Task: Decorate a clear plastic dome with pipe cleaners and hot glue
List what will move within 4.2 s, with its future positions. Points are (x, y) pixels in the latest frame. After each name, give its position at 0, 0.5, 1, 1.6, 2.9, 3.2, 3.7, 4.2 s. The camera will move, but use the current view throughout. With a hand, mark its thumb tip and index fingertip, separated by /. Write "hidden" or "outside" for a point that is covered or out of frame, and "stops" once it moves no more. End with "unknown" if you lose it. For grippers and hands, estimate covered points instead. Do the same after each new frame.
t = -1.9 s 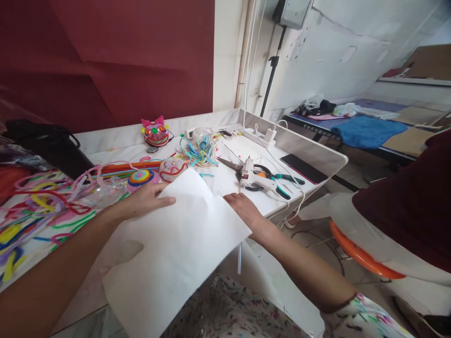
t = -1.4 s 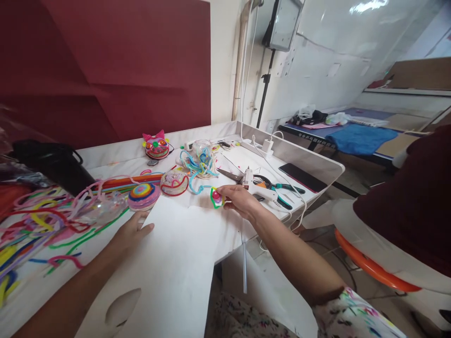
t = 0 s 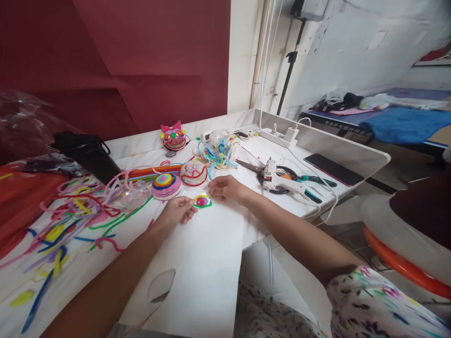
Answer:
white paper sheet with a cut-out hole: (194, 268) (194, 268) (194, 268) (197, 264) (222, 246) (222, 242) (223, 249) (223, 249)
green, yellow and pink pipe cleaner eye: (202, 201) (199, 199) (198, 200) (205, 195) (205, 197) (216, 194) stops
left hand: (198, 201)/(194, 208) (197, 202)/(194, 207) (196, 202)/(193, 207) (203, 245)/(207, 223) (251, 303)/(251, 259) (241, 291)/(242, 253) (216, 214)/(216, 201) (212, 218)/(214, 204)
right hand: (209, 196)/(208, 189) (206, 201)/(206, 194) (207, 199)/(205, 195) (212, 194)/(211, 190) (210, 194)/(210, 190) (218, 193)/(220, 188) (228, 189)/(225, 189) (228, 196)/(222, 193)

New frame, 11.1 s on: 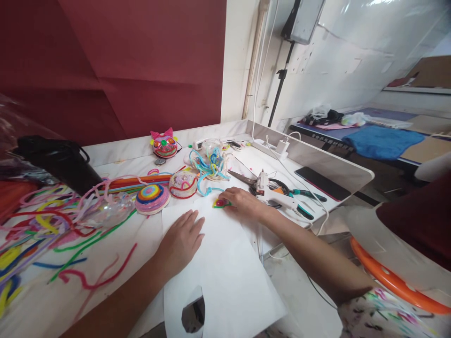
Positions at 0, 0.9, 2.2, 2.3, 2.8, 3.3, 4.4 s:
left hand: (202, 233)/(204, 219) (201, 234)/(204, 220) (204, 192)/(209, 193) (203, 192)/(208, 193) (204, 189)/(205, 187) (203, 194)/(204, 193) (200, 199)/(204, 189)
right hand: (227, 207)/(219, 202) (218, 185)/(215, 188) (218, 194)/(213, 197) (219, 194)/(213, 197) (221, 192)/(215, 186) (218, 197)/(215, 197) (222, 188)/(218, 192)

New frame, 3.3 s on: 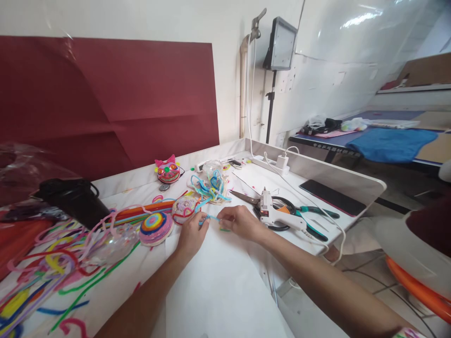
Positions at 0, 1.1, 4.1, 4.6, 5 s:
right hand: (221, 223)/(218, 222) (225, 211)/(223, 215) (225, 215)/(221, 216) (226, 213)/(222, 215) (224, 212)/(221, 213)

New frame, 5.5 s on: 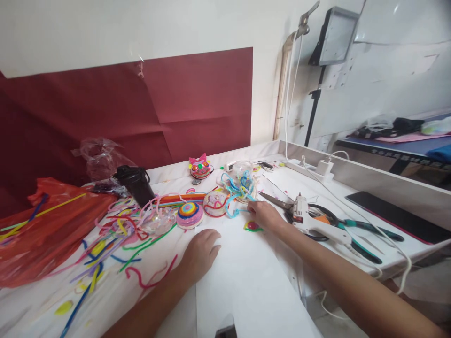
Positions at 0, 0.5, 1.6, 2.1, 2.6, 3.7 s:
left hand: (216, 244)/(222, 239) (217, 246)/(222, 240) (212, 242)/(220, 237) (213, 242)/(219, 237) (206, 234)/(209, 229) (216, 242)/(219, 231)
right hand: (256, 212)/(250, 213) (255, 214)/(249, 216) (244, 211)/(234, 209) (234, 219)/(228, 221) (246, 266)/(242, 273) (244, 277)/(246, 284)

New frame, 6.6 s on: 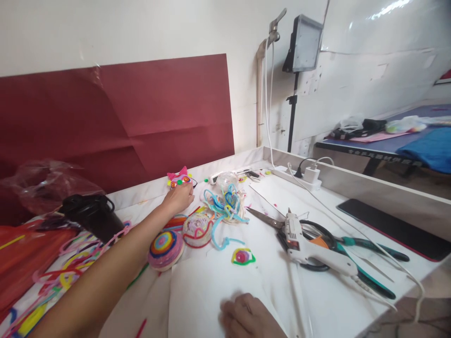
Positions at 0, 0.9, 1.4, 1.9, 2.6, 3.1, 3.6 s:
left hand: (194, 196)/(193, 196) (183, 298)/(191, 301) (181, 292)/(189, 291) (185, 294)/(191, 286) (185, 293)/(192, 285) (187, 295)/(191, 285) (187, 298)/(191, 291)
right hand: (225, 318)/(222, 321) outside (228, 337)/outside unknown

